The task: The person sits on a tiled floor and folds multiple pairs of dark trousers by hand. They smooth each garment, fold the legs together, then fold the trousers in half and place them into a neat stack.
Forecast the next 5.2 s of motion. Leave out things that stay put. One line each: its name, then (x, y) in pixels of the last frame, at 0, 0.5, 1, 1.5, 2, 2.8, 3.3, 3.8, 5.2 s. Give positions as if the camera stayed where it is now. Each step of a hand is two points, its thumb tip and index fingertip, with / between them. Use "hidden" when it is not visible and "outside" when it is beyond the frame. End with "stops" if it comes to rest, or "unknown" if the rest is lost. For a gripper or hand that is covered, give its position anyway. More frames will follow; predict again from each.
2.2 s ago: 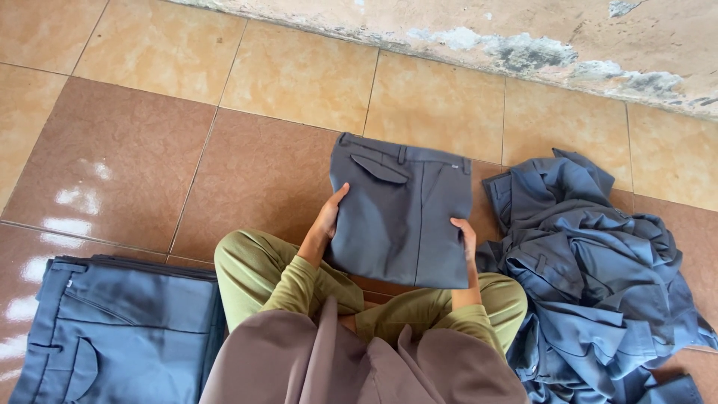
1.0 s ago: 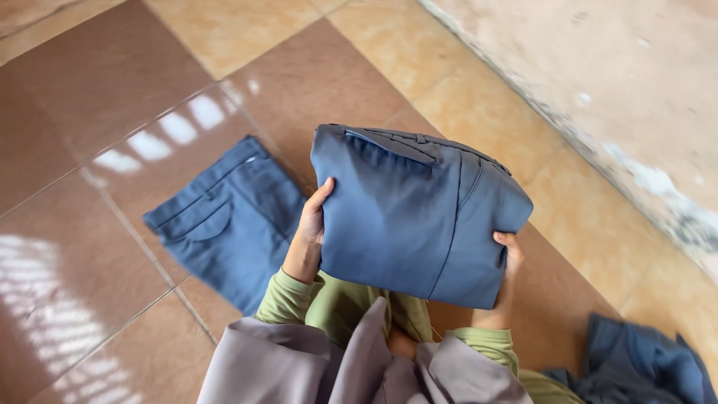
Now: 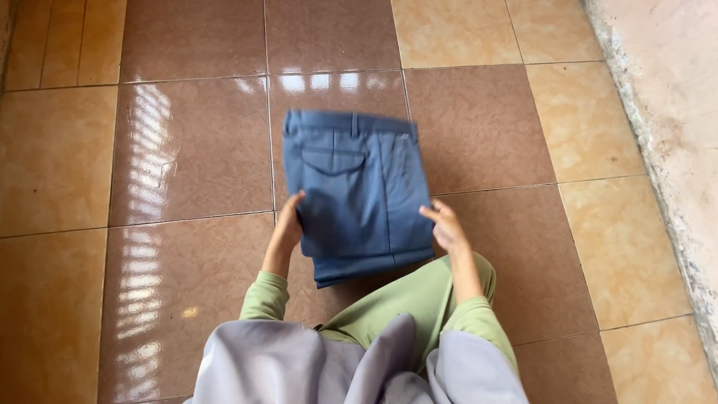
folded blue-grey trousers: (359, 185) (353, 202) (356, 205) (357, 206) (358, 202) (357, 196) stops
left hand: (307, 186)/(306, 189) (310, 239)/(306, 228) (307, 193)/(304, 195) (307, 187)/(304, 189) (339, 216)/(311, 187) (358, 219)/(344, 196) (387, 216)/(373, 188) (493, 239)/(488, 200) outside
right hand: (416, 207)/(420, 197) (412, 231)/(416, 230) (412, 229)/(419, 225) (416, 218)/(421, 218) (412, 213)/(427, 199) (382, 214)/(393, 193) (408, 212)/(421, 192) (537, 258)/(564, 242) outside

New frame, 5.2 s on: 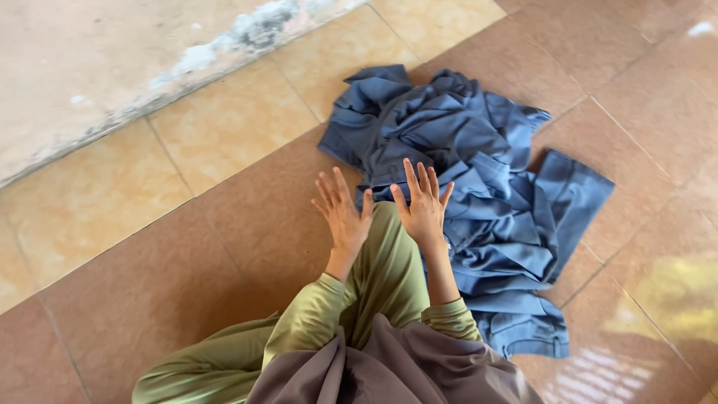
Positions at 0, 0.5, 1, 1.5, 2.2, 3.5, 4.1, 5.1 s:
blue-grey trousers: (443, 166) (443, 166) (458, 167) (437, 174) (420, 187) (266, 182) (230, 227) (244, 232)
left hand: (371, 193)/(335, 169) (431, 212)/(414, 183) (438, 228)/(418, 183) (428, 226)/(407, 194) (413, 223)/(404, 206) (259, 239)/(235, 227) (227, 280)/(222, 284) (224, 258)/(230, 258)
right hand: (391, 188)/(406, 161) (442, 206)/(458, 190) (448, 200)/(447, 196) (412, 208)/(416, 213) (436, 225)/(440, 214) (315, 207)/(313, 192) (299, 246)/(296, 225) (325, 204)/(306, 213)

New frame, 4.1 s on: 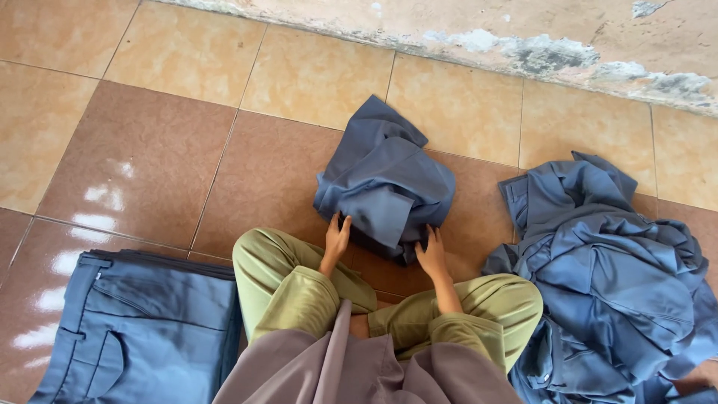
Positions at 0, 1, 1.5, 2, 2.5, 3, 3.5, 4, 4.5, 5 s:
blue-grey trousers: (385, 180) (399, 195) (396, 186) (382, 180) (377, 178) (391, 214) (400, 189) (386, 193) (392, 208) (385, 212)
left hand: (350, 214)/(339, 212) (374, 201)/(368, 202) (350, 180)/(371, 172) (372, 204)/(360, 179) (382, 221)/(394, 205) (395, 197)/(407, 184) (353, 162)/(342, 166) (358, 209)/(355, 205) (406, 242)/(401, 232) (447, 259)/(434, 262)
right hand: (417, 241)/(428, 223) (474, 234)/(453, 226) (455, 231)/(450, 231) (418, 231)/(418, 225) (403, 229)/(417, 222) (404, 244)/(434, 222) (453, 224)/(430, 227) (458, 227)/(448, 227) (438, 224)/(468, 235) (433, 252)/(428, 235)

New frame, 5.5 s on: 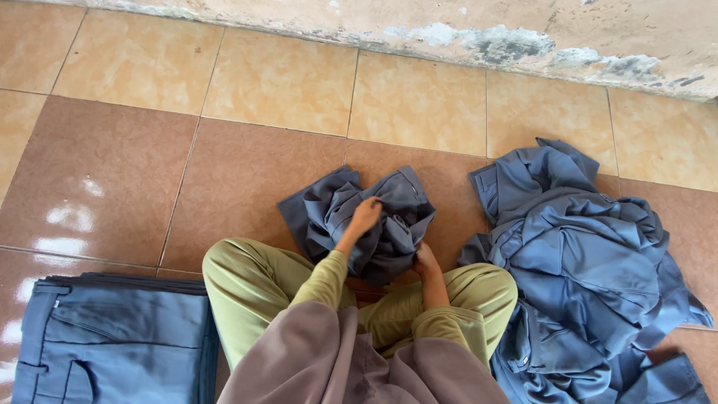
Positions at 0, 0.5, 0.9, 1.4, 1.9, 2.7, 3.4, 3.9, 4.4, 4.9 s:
blue-grey trousers: (365, 222) (354, 217) (353, 218) (350, 217) (352, 225) (377, 201) (344, 205) (335, 214) (344, 194) (345, 185)
left hand: (380, 201)/(382, 197) (308, 217)/(305, 214) (311, 223)/(309, 217) (310, 191)/(291, 190) (301, 216)/(285, 214) (329, 167)/(326, 174) (354, 174)/(355, 162) (343, 157)/(350, 183) (326, 146)/(338, 134) (320, 147)/(324, 127)
right hand: (401, 251)/(399, 234) (425, 225)/(433, 224) (369, 205)/(401, 183) (365, 236)/(365, 210) (376, 217)/(392, 212) (454, 175)/(453, 175) (368, 194)/(363, 175) (372, 206)/(364, 192) (374, 242)/(378, 234) (377, 240)/(383, 241)

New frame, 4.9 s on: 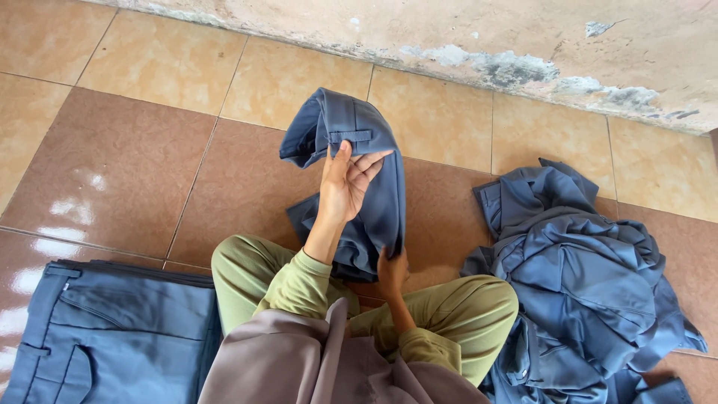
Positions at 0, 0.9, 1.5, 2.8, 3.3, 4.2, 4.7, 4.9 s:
blue-grey trousers: (361, 189) (388, 153) (398, 194) (397, 197) (396, 196) (351, 181) (353, 190) (369, 189)
left hand: (345, 148)/(350, 130) (242, 165)/(255, 158) (378, 234)/(380, 229) (385, 252)/(395, 238) (387, 247)/(386, 236) (342, 159)/(327, 181) (261, 137)/(268, 125) (259, 147)/(265, 141)
right hand: (386, 246)/(391, 247) (454, 224)/(458, 216) (423, 239)/(423, 240) (420, 240)/(420, 239) (418, 240)/(417, 241) (427, 239)/(432, 234) (456, 223)/(456, 214) (487, 216)/(494, 203)

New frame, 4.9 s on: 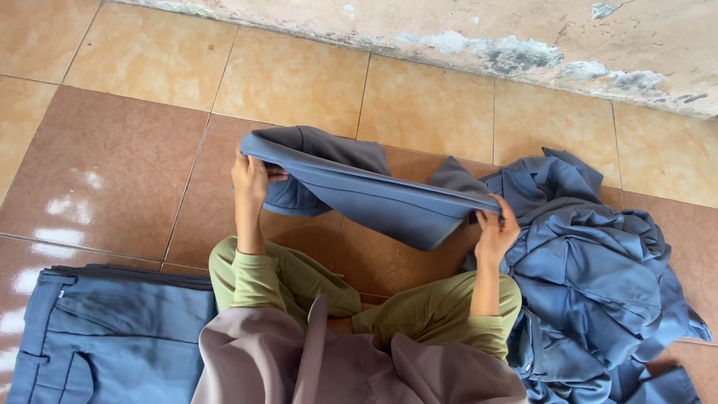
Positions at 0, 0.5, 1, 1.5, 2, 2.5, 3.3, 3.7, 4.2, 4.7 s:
blue-grey trousers: (365, 185) (353, 144) (367, 178) (367, 178) (313, 173) (305, 174) (290, 173) stops
left hand: (248, 145)/(255, 138) (272, 125)/(227, 95) (283, 212)/(274, 197) (325, 218)/(333, 194) (255, 208)/(245, 190) (334, 233)/(340, 200) (301, 221)/(292, 188) (315, 224)/(311, 194) stops
right hand: (487, 209)/(493, 195) (572, 183)/(570, 167) (454, 234)/(449, 234) (443, 229)/(438, 225) (429, 241)/(433, 225) (431, 235)/(439, 218) (421, 227)/(423, 222) (395, 215)/(392, 209) (414, 233)/(420, 234) (427, 238)/(429, 244)

